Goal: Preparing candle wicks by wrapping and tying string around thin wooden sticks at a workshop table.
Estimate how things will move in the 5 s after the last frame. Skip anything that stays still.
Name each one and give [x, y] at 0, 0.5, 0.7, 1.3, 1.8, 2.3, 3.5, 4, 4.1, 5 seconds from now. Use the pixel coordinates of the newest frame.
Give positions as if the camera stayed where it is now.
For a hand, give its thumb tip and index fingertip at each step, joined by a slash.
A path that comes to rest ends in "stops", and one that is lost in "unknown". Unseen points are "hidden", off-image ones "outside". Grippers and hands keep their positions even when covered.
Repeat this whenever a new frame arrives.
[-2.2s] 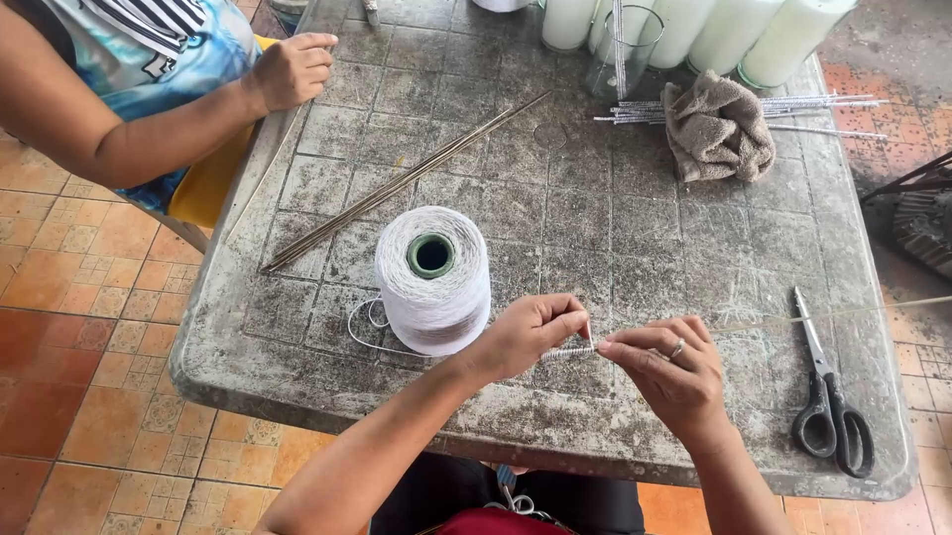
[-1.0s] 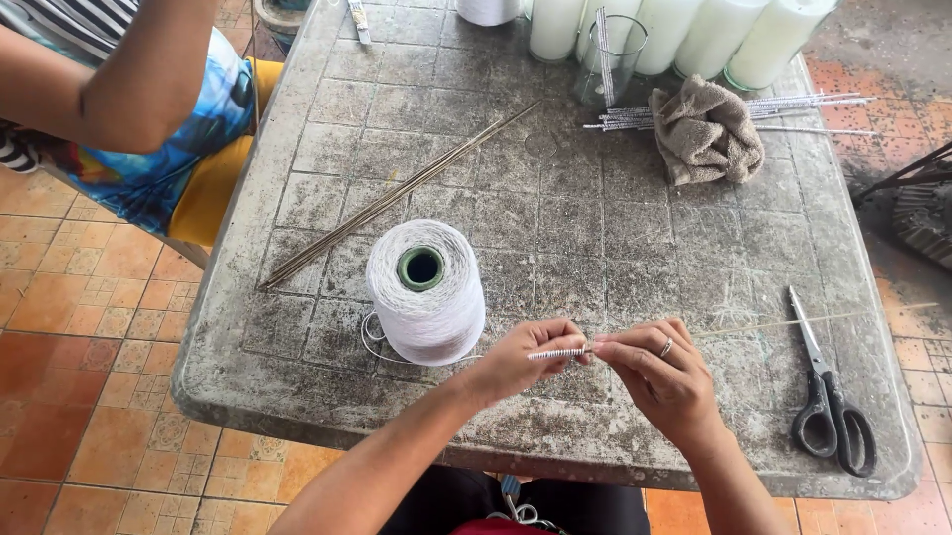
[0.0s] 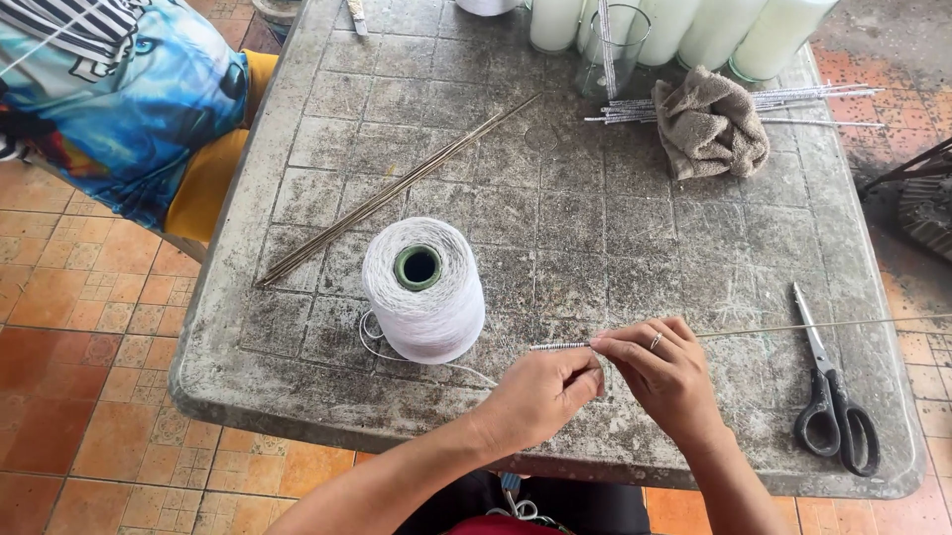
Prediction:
thin wooden stick with string-wrapped end: [748, 330] [744, 323] [748, 326] [752, 345] [746, 336] [751, 342] [818, 354] [793, 364] [795, 364] [775, 319]
loose length of white string: [469, 370] [419, 355] [454, 367] [593, 345] [465, 374] [477, 358] [594, 367] [508, 371] [509, 375] [606, 346]
left hand: [602, 376]/[596, 396] [592, 339]/[585, 352] [599, 356]/[600, 383] [593, 321]/[589, 338] [604, 373]/[598, 399] [601, 359]/[592, 378] [572, 381]/[571, 391] [623, 347]/[628, 335] [623, 343]/[630, 337] [601, 341]/[605, 346]
right hand: [603, 349]/[596, 344] [609, 349]/[599, 346] [606, 345]/[598, 338] [612, 367]/[600, 363] [610, 356]/[599, 353] [611, 359]/[608, 356] [678, 337]/[678, 326] [650, 329]/[647, 330] [647, 329]/[648, 328] [633, 353]/[620, 354]

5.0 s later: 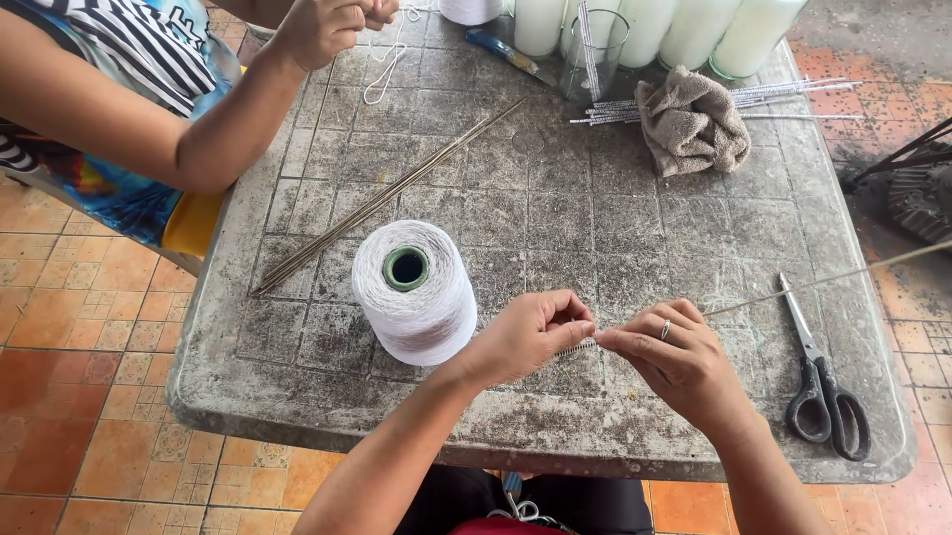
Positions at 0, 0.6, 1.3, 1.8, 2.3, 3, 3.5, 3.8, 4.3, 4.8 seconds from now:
thin wooden stick with string-wrapped end: [751, 302] [674, 322] [681, 234] [660, 212] [653, 230] [638, 221] [569, 190] [589, 253] [559, 195] [594, 256]
crumpled beige cloth: [692, 123] [692, 123] [692, 123] [692, 123] [692, 123] [616, 49] [533, 102] stops
loose length of white string: [592, 336] [575, 403] [476, 365] [473, 363] [491, 361] [486, 344] [475, 353] [487, 373] [480, 376] [446, 388]
left hand: [587, 331]/[591, 336] [578, 398]/[581, 403] [607, 392]/[603, 381] [605, 368]/[600, 361] [613, 379]/[610, 379] [599, 374]/[594, 376] [580, 328]/[583, 332] [612, 348]/[617, 347] [608, 358]/[615, 356] [606, 355]/[608, 358]
right hand: [618, 341]/[605, 343] [603, 396]/[587, 394] unknown

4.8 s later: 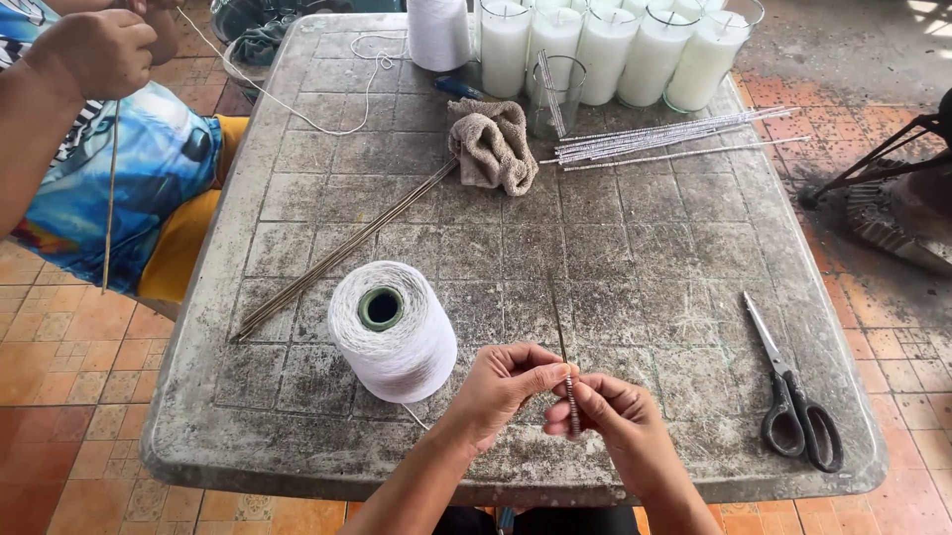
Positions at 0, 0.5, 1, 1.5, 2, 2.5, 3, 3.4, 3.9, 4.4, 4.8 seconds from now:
thin wooden stick with string-wrapped end: [552, 282] [530, 257] [538, 283] [556, 252] [529, 249] [518, 257] [527, 243] [510, 247] [517, 249] [541, 284] [546, 304]
loose length of white string: [416, 418] [415, 409] [414, 400] [562, 377] [564, 377] [557, 385] [567, 364] [557, 364] [557, 365] [439, 384] [438, 385]
left hand: [567, 376]/[570, 379] [564, 371]/[568, 378] [558, 365]/[565, 369] [563, 367]/[574, 373] [564, 367]/[574, 369] [558, 371]/[556, 375] [561, 366]/[569, 360] [552, 367]/[560, 361] [554, 366]/[556, 365] [556, 366]/[559, 368] [562, 372]/[554, 375]
right hand: [573, 393]/[558, 399] [570, 392]/[557, 406] [563, 391]/[553, 399] [564, 400]/[549, 414] [574, 393]/[563, 415] [567, 401]/[565, 430] [566, 386]/[556, 384] [564, 384]/[546, 384] [560, 380]/[555, 390] [567, 378]/[552, 388] [563, 382]/[546, 403]

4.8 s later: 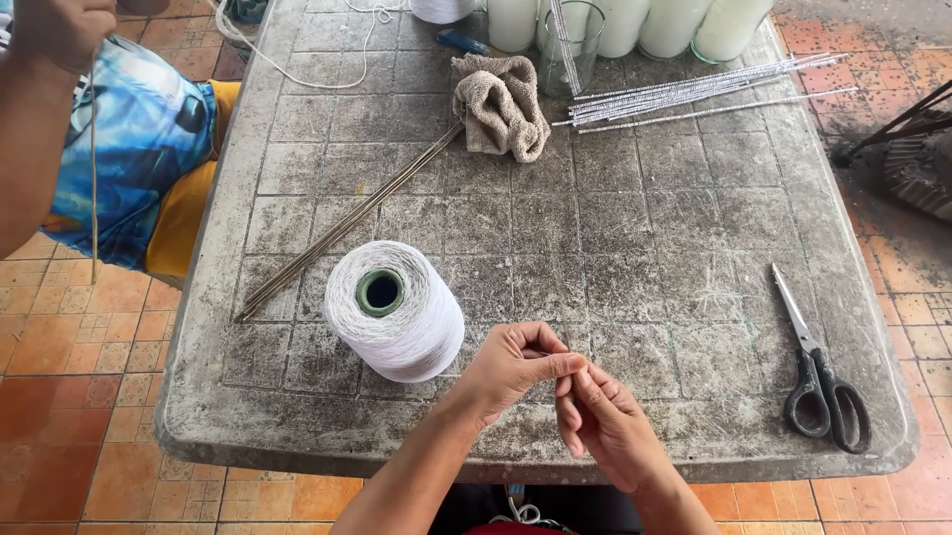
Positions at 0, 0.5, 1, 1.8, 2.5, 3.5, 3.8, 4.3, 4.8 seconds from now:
thin wooden stick with string-wrapped end: [562, 290] [550, 282] [538, 264] [535, 248] [541, 263] [548, 240] [547, 265] [557, 271] [543, 254]
loose length of white string: [446, 379] [448, 382] [578, 368] [576, 363] [574, 366] [446, 373] [444, 376] [443, 379] [572, 378]
left hand: [580, 366]/[571, 368] [579, 364]/[567, 360] [574, 360]/[596, 357] [573, 357]/[586, 354] [571, 355]/[586, 357] [573, 361]/[573, 366] [573, 366]/[584, 364] [580, 375]/[569, 382] [574, 368]/[589, 371]
right hand: [580, 374]/[562, 395] [584, 386]/[580, 406] [592, 381]/[589, 407] [589, 376]/[569, 399] [587, 387]/[586, 411] [583, 373]/[568, 394] [585, 382]/[575, 405] [582, 385]/[570, 406] [582, 392]/[561, 409]

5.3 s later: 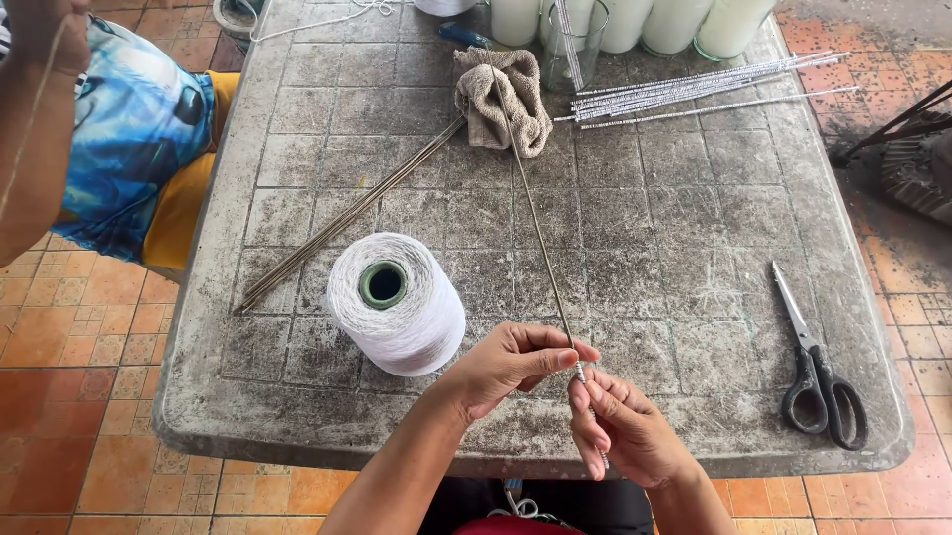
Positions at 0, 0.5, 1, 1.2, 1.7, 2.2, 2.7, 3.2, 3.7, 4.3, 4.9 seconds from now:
thin wooden stick with string-wrapped end: [546, 265] [545, 277] [540, 278] [536, 282] [537, 286] [533, 274] [502, 273] [639, 286] [647, 295] [658, 306] [697, 255]
loose length of white string: [579, 369] [578, 375] [444, 374] [449, 376] [449, 377] [449, 376] [492, 408] [491, 332] [633, 318] [537, 353] [541, 465]
left hand: [577, 358]/[590, 360] [579, 366]/[594, 360] [575, 367]/[572, 371] [578, 369]/[556, 371] [571, 366]/[555, 365] [570, 370]/[551, 370] [465, 442]/[454, 450] [320, 352]/[319, 358] [480, 351]/[483, 357] [310, 336]/[320, 329] [481, 434]/[471, 429]
right hand: [589, 386]/[581, 408] [588, 386]/[582, 414] [584, 392]/[579, 424] [578, 394]/[576, 426] [575, 393]/[567, 421] [571, 373]/[554, 396] [535, 368]/[532, 401] [649, 325]/[633, 367] [814, 340]/[799, 333] [668, 336]/[655, 370] [609, 383]/[613, 418]

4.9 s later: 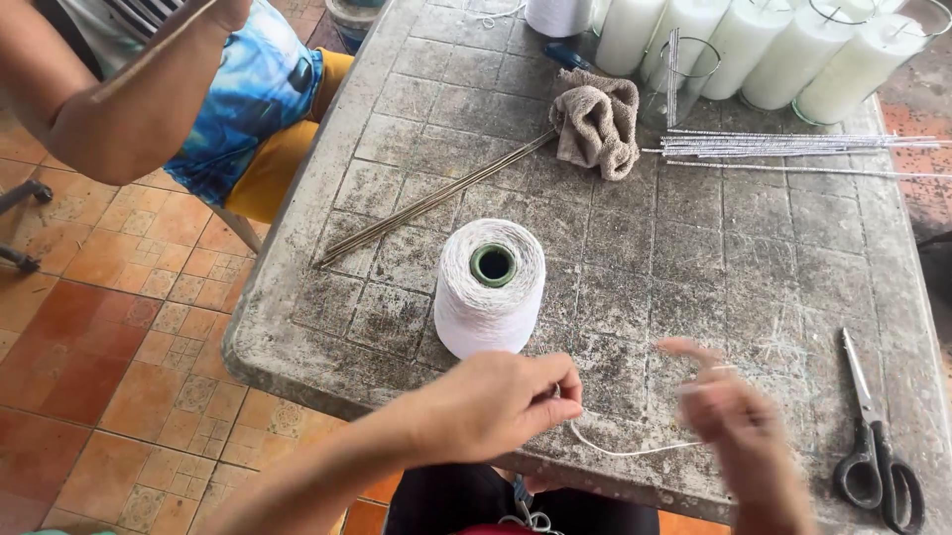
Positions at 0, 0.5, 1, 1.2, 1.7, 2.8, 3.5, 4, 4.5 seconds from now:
thin wooden stick with string-wrapped end: [803, 290] [854, 250] [830, 264] [830, 254] [832, 231] [604, 242] [612, 264] [616, 256] [613, 263]
loose length of white string: [617, 453] [642, 402] [660, 490] [624, 431] [610, 331] [432, 377] [434, 373] [440, 371] [442, 373]
left hand: [575, 407]/[562, 402] [435, 259]/[445, 269] [522, 394]/[500, 412] [563, 403]/[588, 307] [391, 343]/[386, 327] [628, 367]/[631, 351] [632, 368]/[641, 367] [640, 373]/[630, 376] [641, 368]/[624, 379]
right hand: [691, 394]/[688, 429] [792, 364]/[771, 394] [842, 361]/[824, 393] [741, 366]/[734, 400] [835, 334]/[822, 357] [640, 377]/[634, 382] [631, 381]/[611, 376] [638, 384]/[623, 412] [636, 395]/[628, 427]

